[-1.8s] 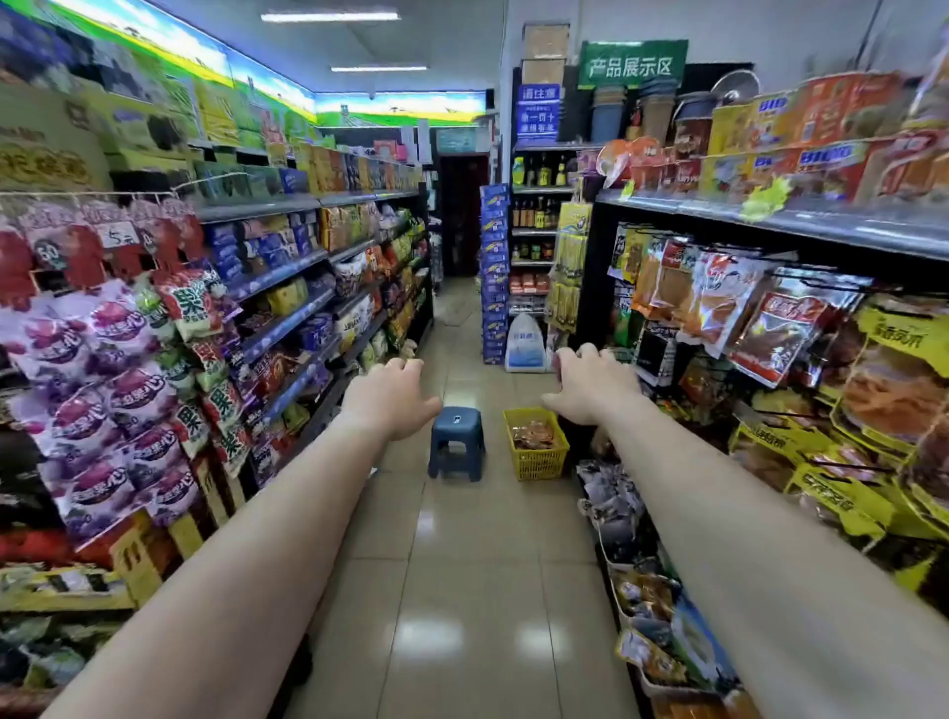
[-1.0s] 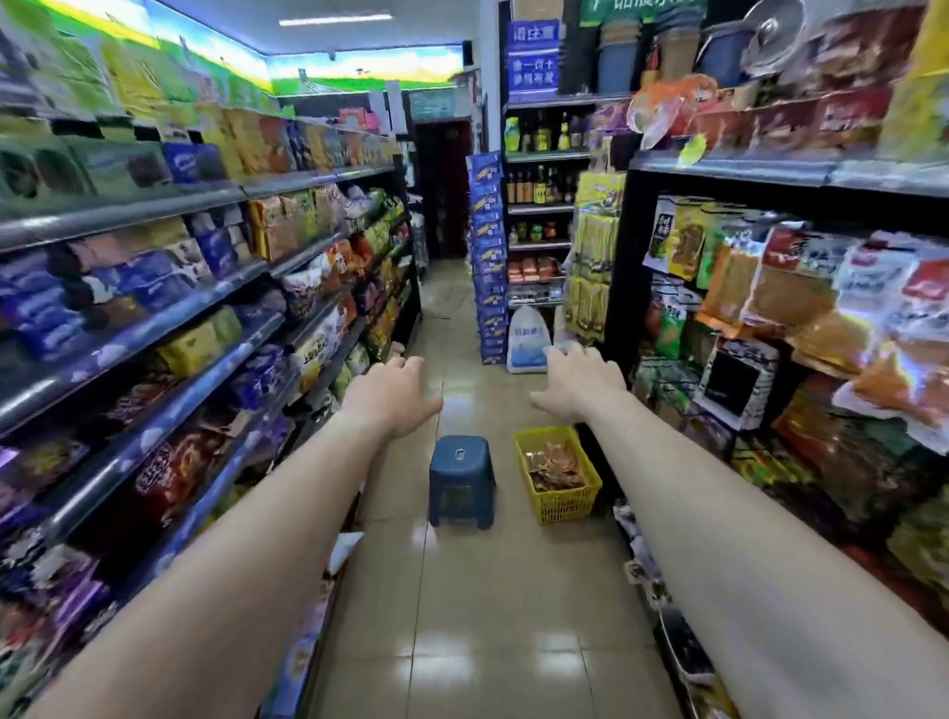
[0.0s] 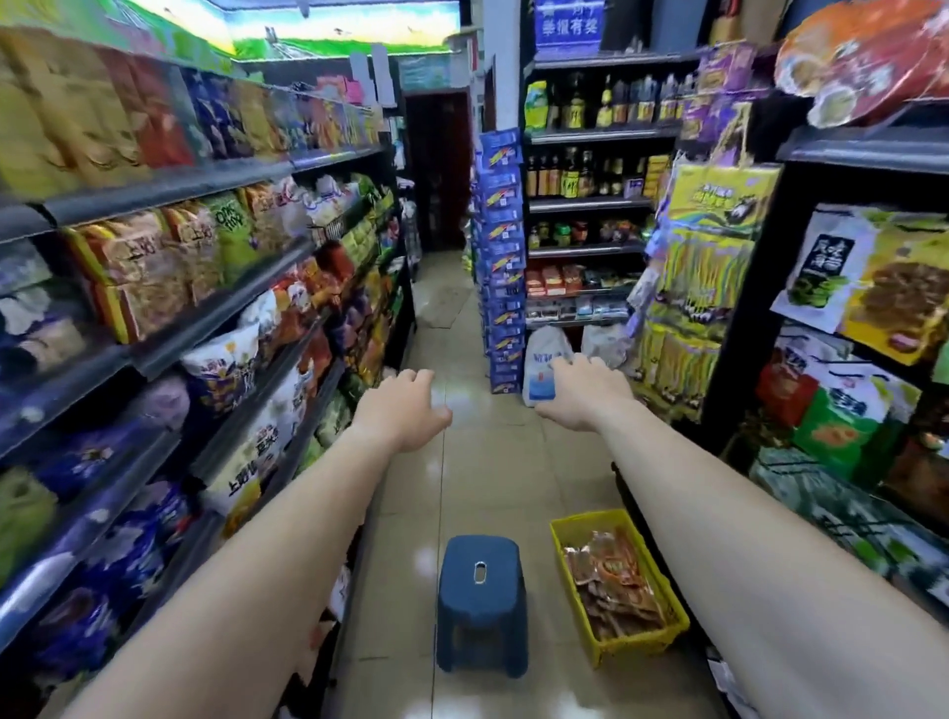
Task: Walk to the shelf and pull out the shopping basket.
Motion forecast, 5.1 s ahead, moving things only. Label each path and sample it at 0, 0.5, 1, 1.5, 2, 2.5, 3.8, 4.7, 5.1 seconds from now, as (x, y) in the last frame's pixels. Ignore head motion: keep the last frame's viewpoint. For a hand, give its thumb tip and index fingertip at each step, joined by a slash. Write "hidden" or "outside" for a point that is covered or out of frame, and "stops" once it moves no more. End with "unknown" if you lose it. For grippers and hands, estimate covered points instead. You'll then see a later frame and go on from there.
left hand: (449, 407)/(430, 373) (475, 311)/(460, 294) (456, 282)/(446, 269) (478, 262)/(470, 253) (535, 235)/(529, 226) (553, 231)/(558, 221) (700, 329)/(726, 322) (645, 511)/(660, 505) (610, 536)/(620, 532)
right hand: (535, 405)/(555, 369) (541, 307)/(551, 295) (504, 282)/(518, 271) (517, 259)/(527, 251) (565, 229)/(577, 221) (579, 226)/(597, 219) (714, 350)/(756, 352) (655, 532)/(682, 541) (616, 561)/(639, 572)

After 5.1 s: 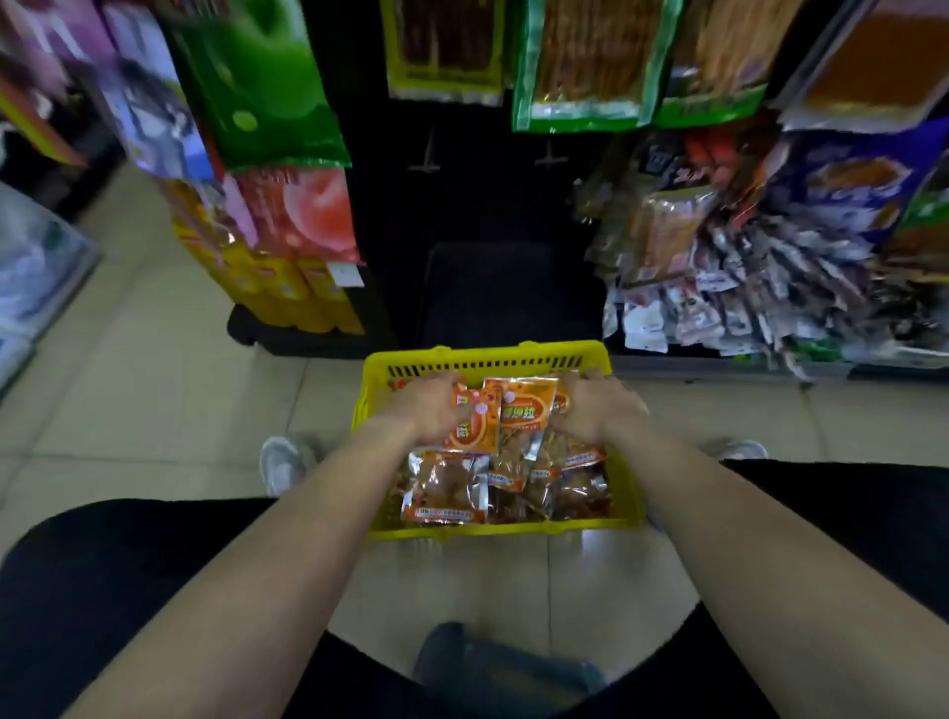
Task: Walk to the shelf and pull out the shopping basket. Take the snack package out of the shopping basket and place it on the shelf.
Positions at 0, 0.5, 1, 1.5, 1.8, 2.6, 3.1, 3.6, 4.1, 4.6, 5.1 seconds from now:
orange snack packet: (449, 420) (449, 420) (462, 439) (437, 369) (456, 349) (501, 313) (501, 331) (503, 343) (510, 343) (508, 348) (510, 307)
orange snack packet: (522, 420) (522, 420) (522, 409) (566, 349) (556, 370) (529, 337) (501, 340) (501, 346) (509, 346) (506, 349) (508, 307)
left hand: (477, 407)/(459, 380) (467, 432)/(455, 386) (476, 422)/(458, 396) (434, 345)/(433, 336) (430, 321)/(442, 320) (489, 274)/(496, 283) (470, 286)/(469, 281) (483, 295)/(485, 292) (482, 293)/(488, 293) (485, 301)/(484, 312) (467, 296)/(463, 284)
right hand: (542, 418)/(561, 379) (520, 424)/(552, 383) (534, 390)/(532, 391) (580, 321)/(576, 327) (576, 314)/(567, 321) (556, 288)/(552, 291) (532, 303)/(550, 276) (518, 299)/(518, 288) (530, 292)/(532, 297) (523, 309)/(521, 310) (519, 273)/(522, 269)

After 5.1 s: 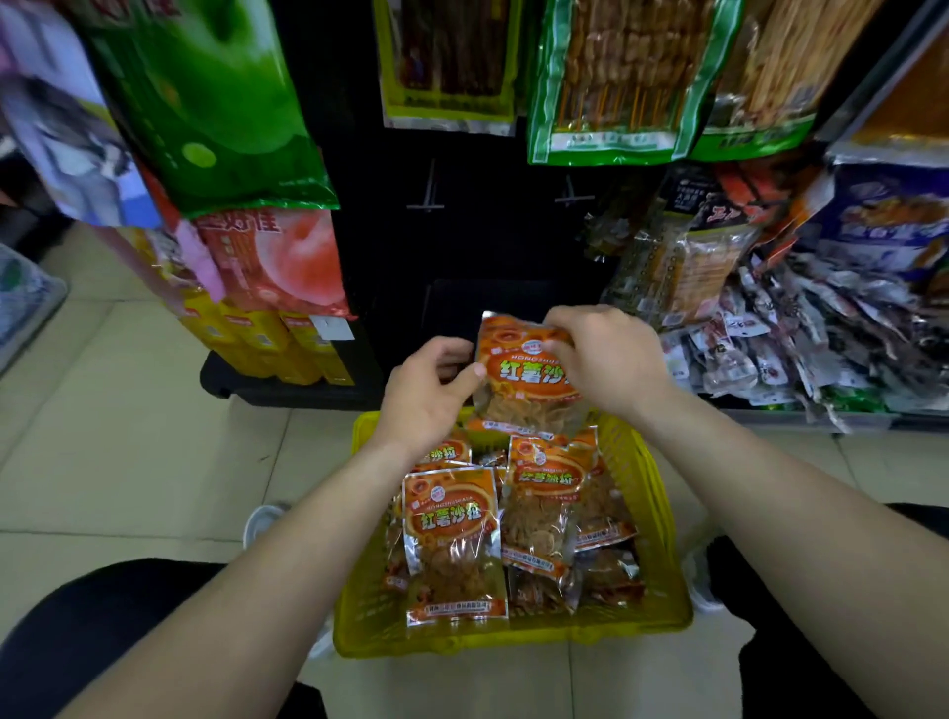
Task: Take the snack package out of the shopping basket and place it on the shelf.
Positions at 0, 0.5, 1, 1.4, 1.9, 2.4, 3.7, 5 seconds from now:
orange snack packet: (529, 374) (523, 315) (462, 273) (473, 258) stops
orange snack packet: (529, 378) (524, 322) (463, 277) (473, 265) stops
orange snack packet: (454, 544) (454, 544) (454, 544) (454, 544) (454, 544) (454, 544) (422, 445) (507, 440)
orange snack packet: (543, 504) (543, 504) (543, 504) (543, 504) (543, 504) (543, 504) (557, 460) (523, 443)
left hand: (480, 365)/(473, 348) (479, 362)/(472, 344) (475, 319)/(467, 289) (485, 312)/(473, 277) (469, 349)/(456, 317) (448, 502)/(436, 454) (419, 426)/(421, 424) (489, 403)/(491, 389)
right hand: (542, 337)/(544, 332) (526, 284)/(528, 275) (466, 249)/(466, 240) (513, 287)/(522, 254) (544, 357)/(548, 329) (531, 495)/(533, 468) (556, 428)/(554, 432) (518, 392)/(546, 390)

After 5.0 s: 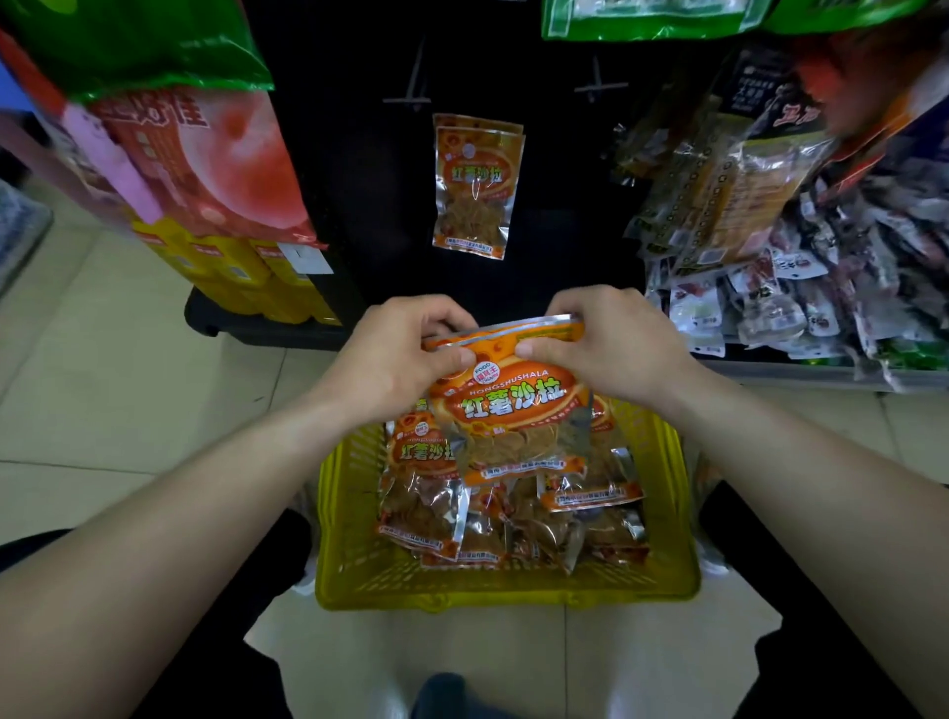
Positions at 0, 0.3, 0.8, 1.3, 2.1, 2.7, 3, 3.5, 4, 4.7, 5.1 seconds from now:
orange snack packet: (504, 393) (501, 394) (500, 405) (508, 405) (528, 248) (472, 203) (472, 179) (465, 203) (465, 203) hidden hidden
orange snack packet: (513, 405) (508, 402) (504, 412) (509, 417) (526, 251) (472, 212) (474, 193) (460, 218) stops
left hand: (478, 353)/(480, 335) (473, 346)/(476, 335) (477, 358)/(484, 353) (474, 363)/(472, 352) (471, 317)/(473, 301) (491, 276)/(479, 232) (490, 265)/(478, 219) (473, 281)/(470, 236) (457, 415)/(448, 372) (453, 436)/(442, 397) (447, 435)/(439, 408)
right hand: (514, 340)/(549, 338) (513, 338)/(550, 351) (512, 371)/(539, 375) (503, 374)/(519, 371) (528, 204)/(533, 201) (473, 182)/(479, 145) (538, 213)/(559, 164) (543, 290)/(553, 253) (562, 401)/(572, 362) (556, 419)/(567, 380) (559, 432)/(574, 395)

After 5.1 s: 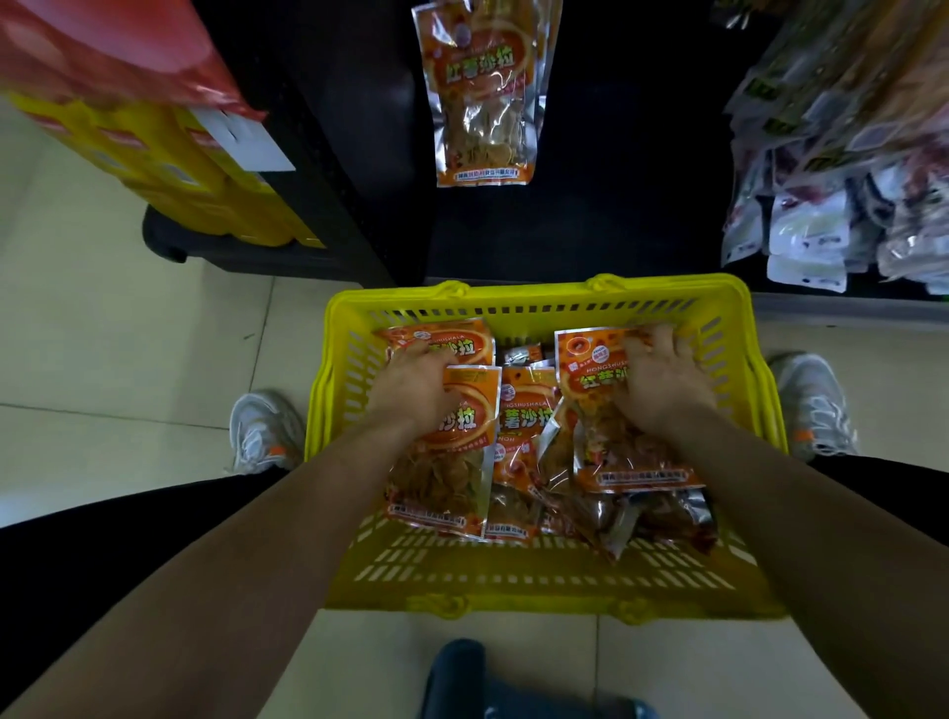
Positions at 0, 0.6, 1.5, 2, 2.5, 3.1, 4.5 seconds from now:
orange snack packet: (445, 449) (453, 427) (455, 376) (483, 303) (580, 302) (604, 286) (571, 331)
orange snack packet: (623, 411) (601, 437) (605, 442) (620, 366) (621, 344) (622, 306) (577, 346)
left hand: (465, 393)/(455, 357) (466, 368)/(454, 352) (476, 356)/(446, 362) (512, 295)/(472, 328) (598, 280)/(586, 306) (537, 246)/(535, 233) (513, 229)/(559, 194)
right hand: (608, 389)/(628, 341) (574, 443)/(608, 338) (609, 393)/(605, 388) (690, 350)/(693, 356) (635, 267)/(674, 252) (654, 210)/(714, 182) (605, 259)/(631, 262)

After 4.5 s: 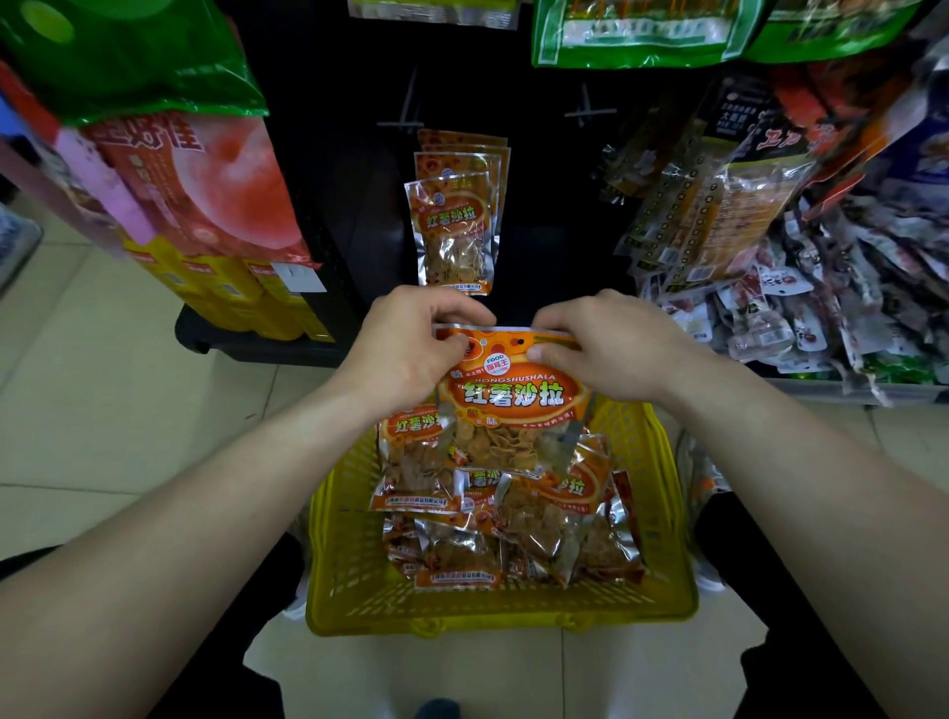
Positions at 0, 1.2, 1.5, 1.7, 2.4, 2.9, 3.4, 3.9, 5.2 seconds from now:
orange snack packet: (512, 394) (492, 265) (463, 250) (461, 245) (451, 223) stops
orange snack packet: (513, 402) (493, 274) (462, 257) (461, 252) (451, 234) stops
orange snack packet: (417, 457) (417, 457) (417, 457) (417, 457) (417, 457) (417, 457) (417, 457) (417, 457) (436, 504)
left hand: (469, 332)/(493, 314) (447, 332)/(447, 306) (482, 316)/(477, 285) (480, 310)/(470, 269) (463, 292)/(452, 249) (454, 323)/(446, 276) (449, 459)/(431, 435) (450, 485)/(435, 447) (421, 441)/(423, 444)
right hand: (520, 348)/(536, 350) (498, 228)/(493, 220) (468, 226)/(463, 209) (465, 218)/(459, 202) (502, 223)/(518, 167) (526, 303)/(539, 254) (555, 445)/(569, 405) (535, 482)/(557, 425) (548, 443)/(536, 440)

